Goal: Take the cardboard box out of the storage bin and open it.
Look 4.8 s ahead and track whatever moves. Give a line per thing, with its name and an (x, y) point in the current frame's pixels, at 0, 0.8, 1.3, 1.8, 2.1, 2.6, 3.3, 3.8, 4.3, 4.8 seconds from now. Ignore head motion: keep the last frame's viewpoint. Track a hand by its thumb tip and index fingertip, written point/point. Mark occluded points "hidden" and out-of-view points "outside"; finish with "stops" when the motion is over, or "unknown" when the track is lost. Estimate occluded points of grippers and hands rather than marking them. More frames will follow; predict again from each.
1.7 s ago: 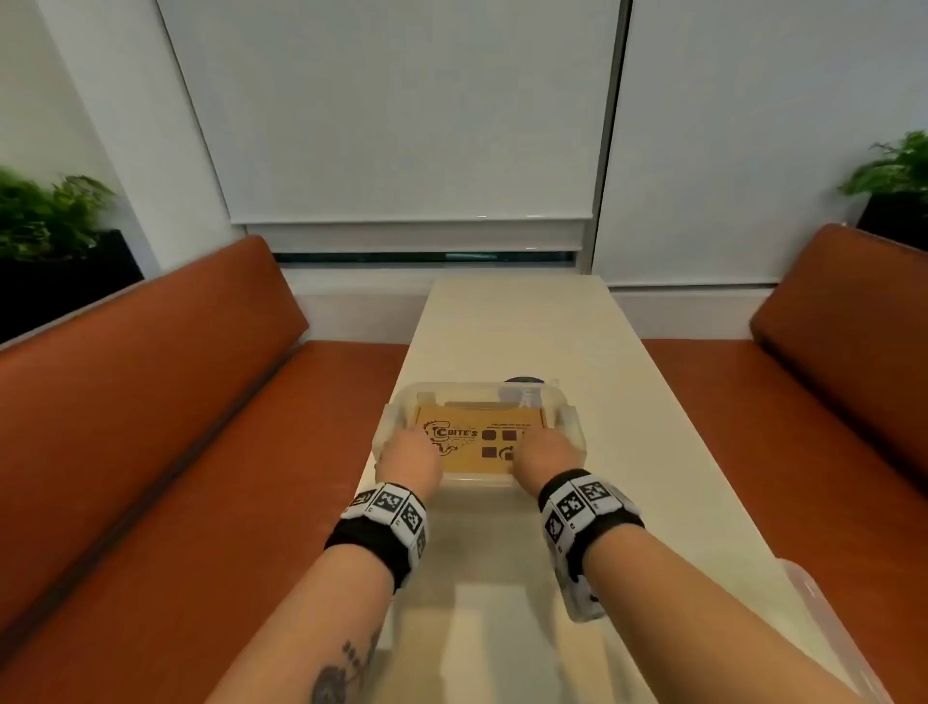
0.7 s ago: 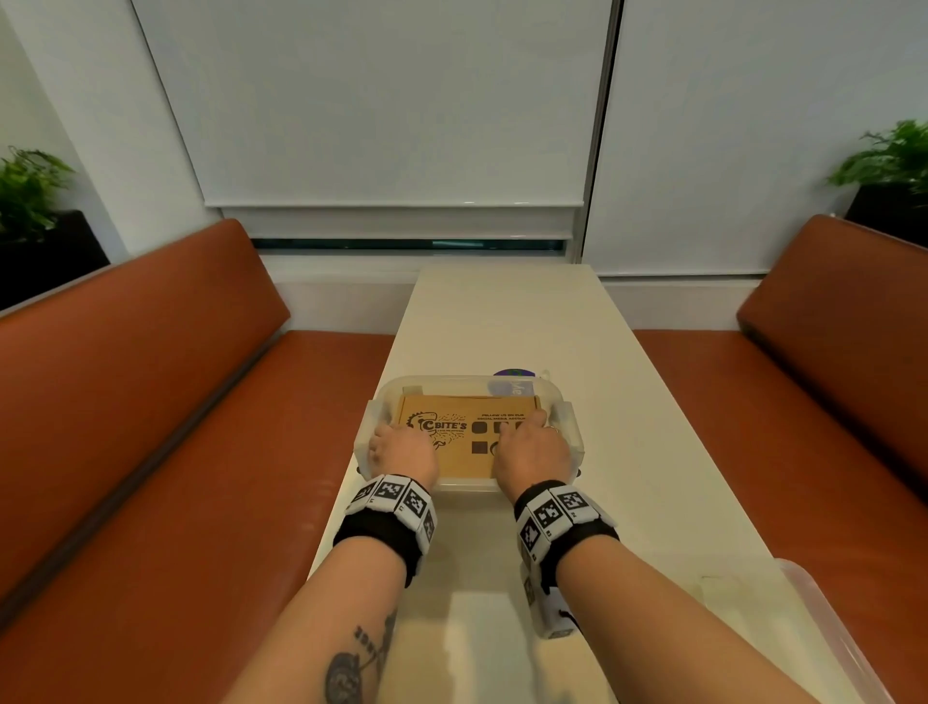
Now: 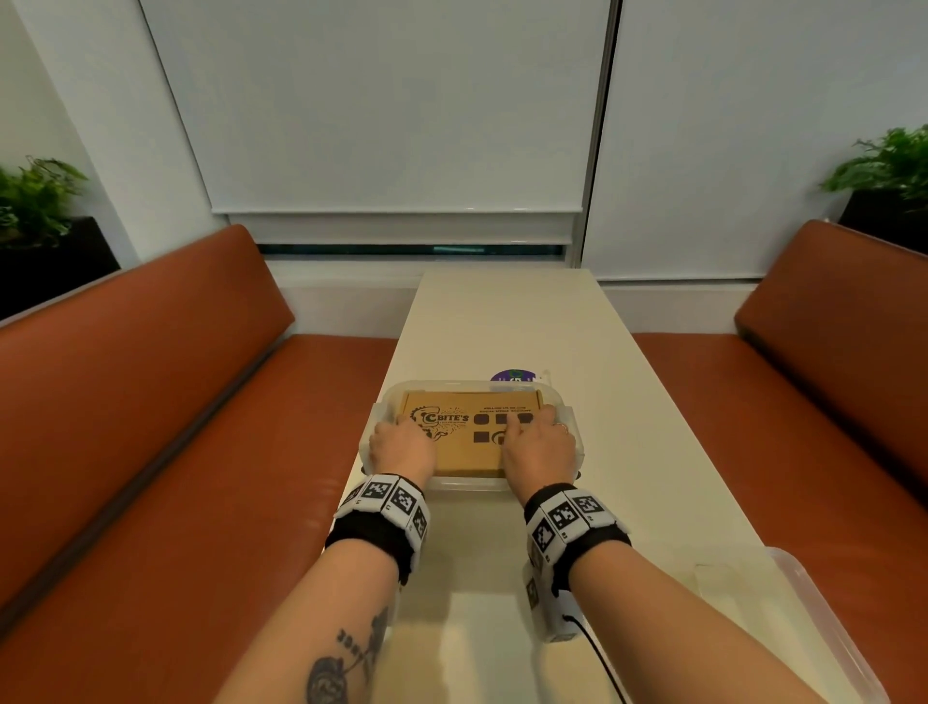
brown cardboard box: (468, 431) (472, 421) (479, 615) (469, 701) outside outside (466, 699) outside (476, 692) (492, 675)
left hand: (406, 434)/(400, 428) (399, 407)/(374, 377) (388, 581)/(363, 529) (395, 689)/(367, 637) (360, 682)/(368, 657) (357, 683)/(374, 661) (357, 679)/(376, 658) (360, 679)/(381, 661) (377, 699)/(395, 626) outside/(394, 638)
right hand: (515, 411)/(541, 414) (536, 411)/(566, 394) (540, 609)/(576, 566) outside/(559, 649) outside/(566, 663) outside/(510, 675) outside/(466, 690) outside/(438, 700) (516, 568)/(482, 547) (523, 476)/(502, 474)

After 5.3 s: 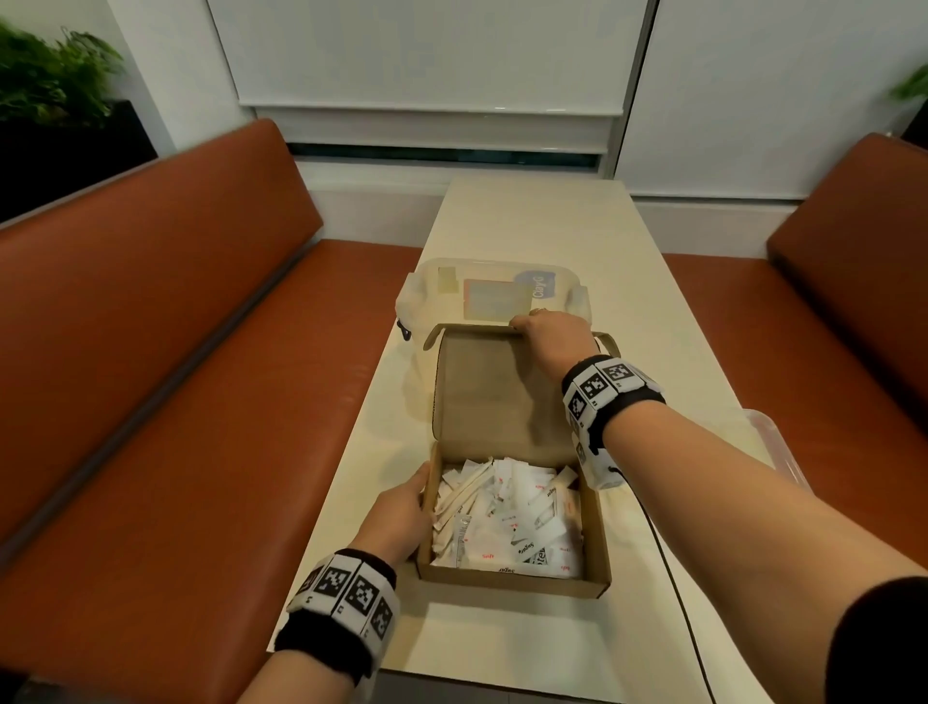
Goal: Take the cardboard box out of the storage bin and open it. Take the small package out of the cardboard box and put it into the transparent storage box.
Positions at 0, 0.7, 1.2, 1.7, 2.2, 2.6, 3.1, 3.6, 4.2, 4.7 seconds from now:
bunch of small white packets: hidden hidden hidden hidden hidden (517, 482) (512, 474) (500, 434) (517, 424) (492, 441)
left hand: (427, 500)/(428, 453) (430, 377)/(435, 392) (417, 380)/(414, 398) (492, 470)/(476, 458) (507, 497)/(469, 488) (510, 497)/(490, 494) (518, 490)/(494, 486) (497, 444)/(495, 439) (509, 433)/(519, 433) (499, 422)/(504, 436)
right hand: (530, 331)/(516, 327) (605, 399)/(602, 391) (605, 401)/(606, 390) (552, 459)/(552, 455) (525, 518)/(537, 494) (536, 515)/(531, 502) (526, 498)/(527, 476) (534, 457)/(535, 454) (534, 423)/(526, 415) (548, 418)/(544, 409)

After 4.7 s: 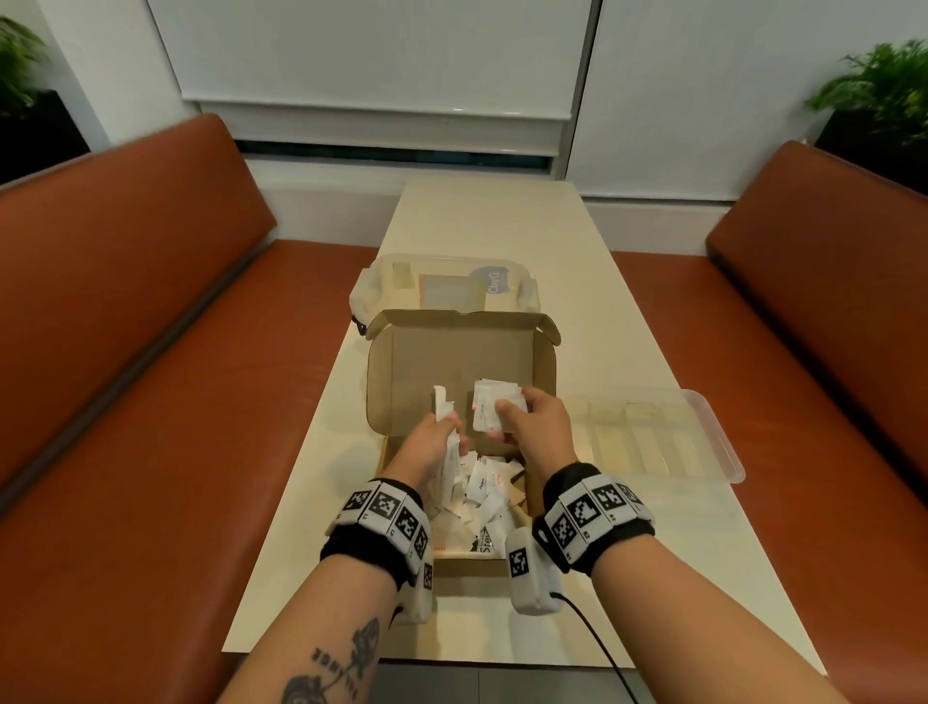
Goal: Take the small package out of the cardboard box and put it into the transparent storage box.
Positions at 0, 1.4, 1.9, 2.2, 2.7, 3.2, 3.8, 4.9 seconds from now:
bunch of small white packets: (448, 428) (432, 410) (444, 420) (475, 401) (508, 421) (572, 437) (572, 438) (581, 423)
left hand: (454, 409)/(460, 423) (420, 397)/(443, 395) (444, 389)/(465, 401) (462, 368)/(489, 370) (509, 395)/(518, 389) (578, 414)/(595, 411) (585, 418)/(588, 422) (597, 393)/(597, 397)
right hand: (500, 403)/(495, 394) (475, 437)/(460, 429) (498, 403)/(494, 399) (501, 397)/(495, 393) (526, 399)/(520, 379) (587, 421)/(579, 412) (600, 431)/(577, 424) (632, 402)/(648, 387)

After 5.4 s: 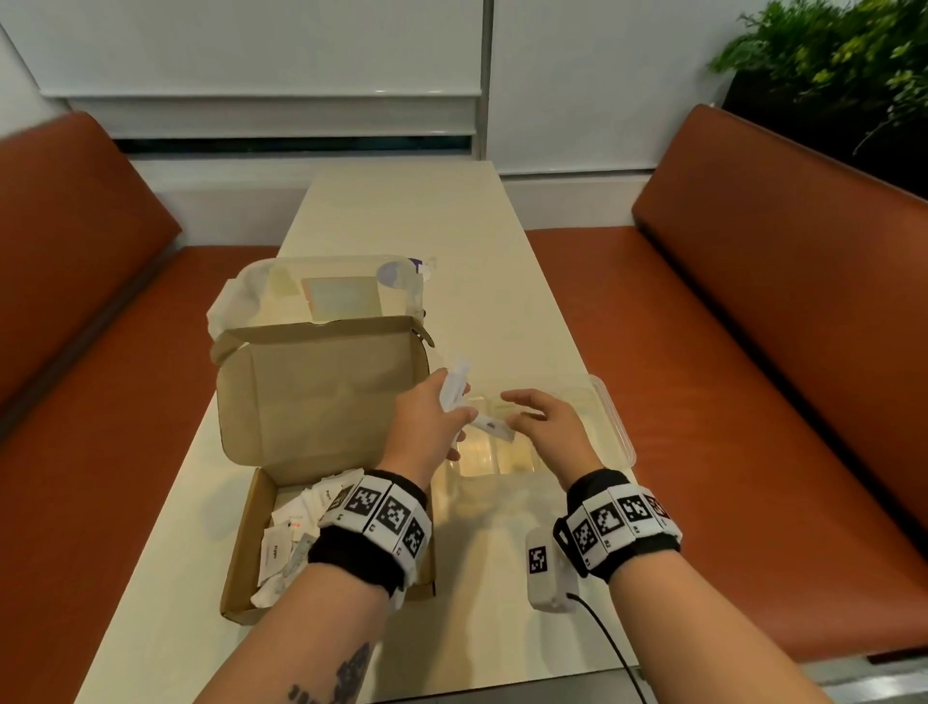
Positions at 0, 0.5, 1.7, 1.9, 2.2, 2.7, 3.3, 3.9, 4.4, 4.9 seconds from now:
bunch of small white packets: (455, 395) (454, 392) (445, 408) (452, 403) (466, 390) (449, 389) (427, 390) (425, 394) stops
narrow white stick packet: (492, 425) (492, 446) (479, 371) (489, 391) (499, 416) (494, 415) hidden hidden hidden hidden
left hand: (472, 404)/(469, 388) (484, 404)/(472, 386) (473, 401)/(464, 397) (473, 379)/(469, 381) (480, 381)/(478, 380) (467, 383)/(465, 382) (445, 378)/(443, 380) (444, 379)/(442, 382) (442, 384)/(442, 387) (442, 386)/(440, 389)
right hand: (509, 417)/(499, 396) (477, 421)/(478, 422) (502, 376)/(495, 365) (499, 399)/(495, 386) (491, 397)/(490, 392) (482, 397)/(483, 399) (475, 429)/(467, 436) (466, 460)/(468, 438) (466, 459)/(458, 440) (469, 454)/(458, 446)

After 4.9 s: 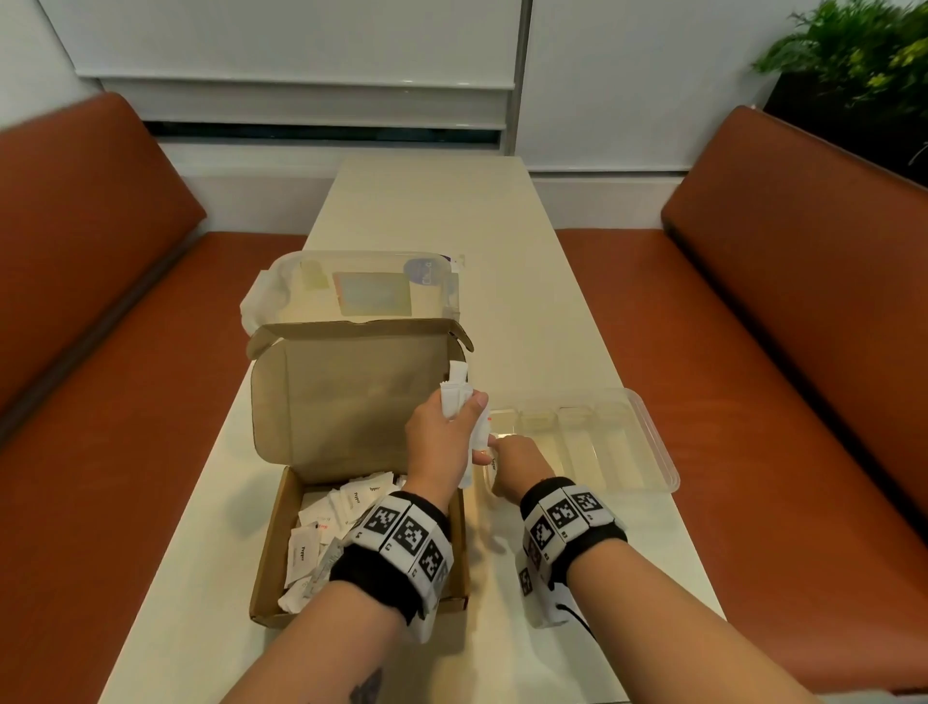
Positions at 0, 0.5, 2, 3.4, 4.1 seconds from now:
bunch of small white packets: (464, 406) (466, 423) (481, 435) (510, 432) (512, 471)
small white packet: hidden hidden (512, 427) (572, 429) (572, 433)
left hand: (481, 393)/(479, 396) (480, 400)/(479, 406) (497, 430)/(499, 426) (512, 420)/(514, 417) (514, 474)/(506, 459)
right hand: (501, 463)/(488, 452) (493, 474)/(484, 460) (532, 402)/(533, 408) (578, 419)/(572, 418) (577, 406)/(573, 408)

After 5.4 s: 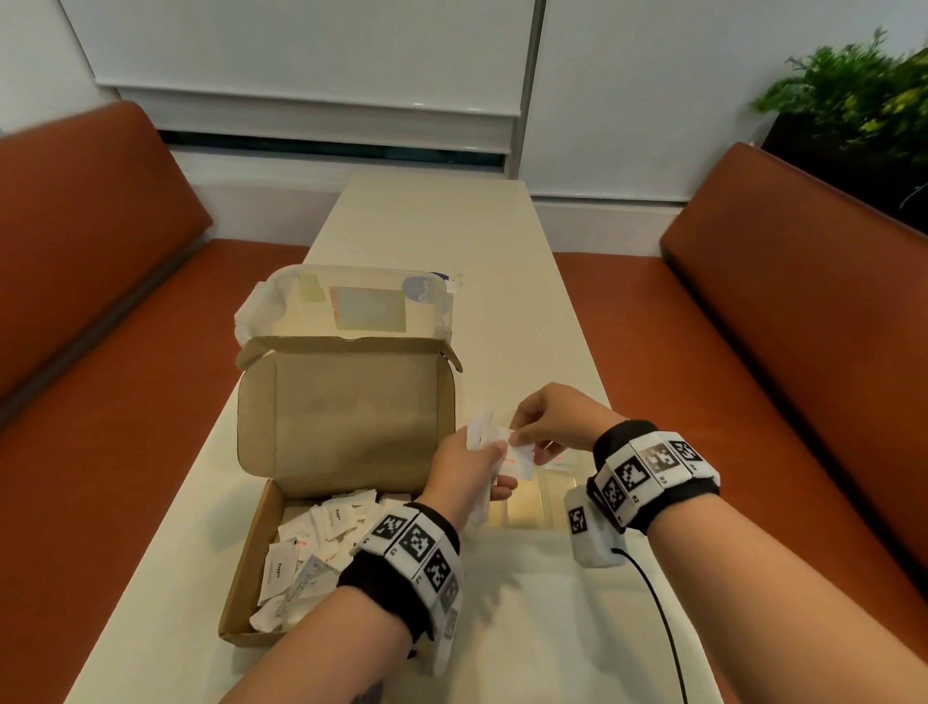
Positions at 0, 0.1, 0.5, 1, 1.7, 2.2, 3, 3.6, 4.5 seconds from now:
bunch of small white packets: (490, 449) (490, 445) (494, 447) (493, 443) (494, 455) (494, 487) (488, 489) (491, 464) (485, 490)
small white packet: (516, 454) (518, 450) (522, 451) (519, 447) (561, 430) (552, 455) hidden hidden hidden
small white packet: hidden hidden hidden hidden hidden hidden hidden (523, 450) (554, 460)
left hand: (499, 444)/(500, 429) (501, 438)/(502, 428) (506, 438)/(505, 428) (509, 436)/(508, 429) (496, 454)/(499, 445) (491, 499)/(497, 489) (487, 500)/(485, 481) (499, 475)/(505, 461) (482, 504)/(492, 494)
right hand: (513, 437)/(515, 439) (513, 433)/(516, 433) (519, 431)/(525, 431) (522, 430)/(526, 429) (563, 406)/(555, 412) (560, 430)/(561, 439) (556, 435)/(553, 437) (520, 449)/(531, 445) (567, 434)/(568, 449)

